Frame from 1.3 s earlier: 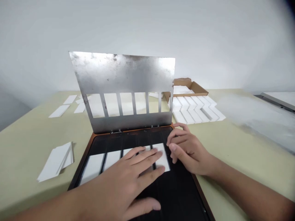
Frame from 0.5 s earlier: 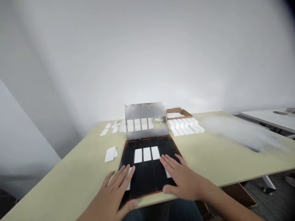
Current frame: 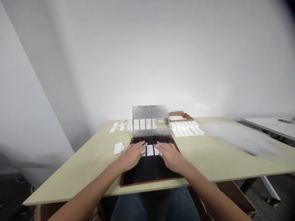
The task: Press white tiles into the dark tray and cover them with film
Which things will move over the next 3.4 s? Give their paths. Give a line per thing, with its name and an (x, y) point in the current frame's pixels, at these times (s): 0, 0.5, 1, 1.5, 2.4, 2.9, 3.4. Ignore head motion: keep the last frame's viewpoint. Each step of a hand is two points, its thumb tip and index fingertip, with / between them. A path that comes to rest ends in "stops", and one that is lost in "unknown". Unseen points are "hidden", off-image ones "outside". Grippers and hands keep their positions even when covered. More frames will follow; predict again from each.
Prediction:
white rectangular tile: (143, 151) (141, 191) hidden hidden hidden hidden hidden
white rectangular tile: (150, 150) (150, 150) (152, 152) (147, 163) hidden hidden outside
white rectangular tile: (157, 150) (160, 182) (169, 166) hidden hidden hidden hidden
left hand: (144, 158)/(146, 149) (135, 190)/(148, 173) (153, 155)/(153, 147) (112, 189)/(117, 169) unknown
right hand: (160, 158)/(154, 150) (157, 194)/(152, 169) (166, 168)/(156, 158) (139, 187)/(142, 158) unknown

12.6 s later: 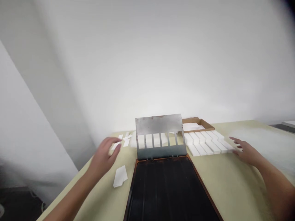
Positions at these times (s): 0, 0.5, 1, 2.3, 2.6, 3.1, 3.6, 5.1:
clear plastic film sheet: hidden hidden hidden (150, 143) (147, 141) (146, 152) (142, 149) (137, 165)
left hand: (122, 149)/(121, 143) (148, 140)/(147, 137) unknown
right hand: (230, 146)/(230, 142) (228, 141)/(230, 135) (227, 138)/(230, 133) (168, 125)/(171, 130) (165, 131)/(165, 135) (176, 128)/(177, 135) (163, 147)/(163, 147) (158, 136)/(158, 142)

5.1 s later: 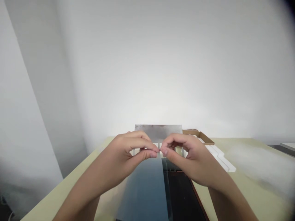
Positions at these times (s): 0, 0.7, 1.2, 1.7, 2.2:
clear plastic film sheet: (138, 181) (139, 173) (141, 172) (143, 174) (153, 183)
left hand: (154, 151)/(158, 157) (154, 151)/(156, 157) (156, 156)/(158, 160) (157, 159)/(164, 162) (150, 155)/(168, 167)
right hand: (163, 149)/(162, 155) (162, 151)/(164, 159) (163, 154)/(164, 161) (163, 160)/(166, 164) (169, 158)/(169, 167)

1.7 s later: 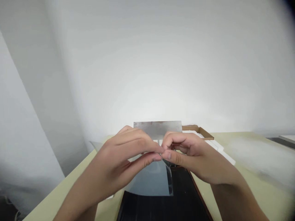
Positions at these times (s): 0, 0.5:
clear plastic film sheet: (141, 172) (150, 180)
left hand: (155, 156)/(163, 158) (147, 152)/(166, 164)
right hand: (161, 157)/(165, 160) (167, 154)/(168, 163)

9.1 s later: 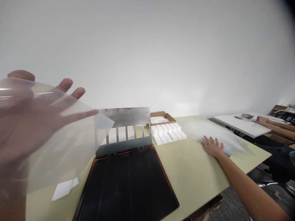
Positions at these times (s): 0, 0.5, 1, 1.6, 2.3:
clear plastic film sheet: hidden hidden (99, 166) (115, 181) (116, 191)
translucent film backing sheet: (219, 139) (218, 138) (228, 149) hidden hidden
right hand: (203, 144)/(206, 140) (201, 136)/(204, 133) (130, 163)/(115, 167) (131, 167)/(136, 159) (126, 196)/(119, 175)

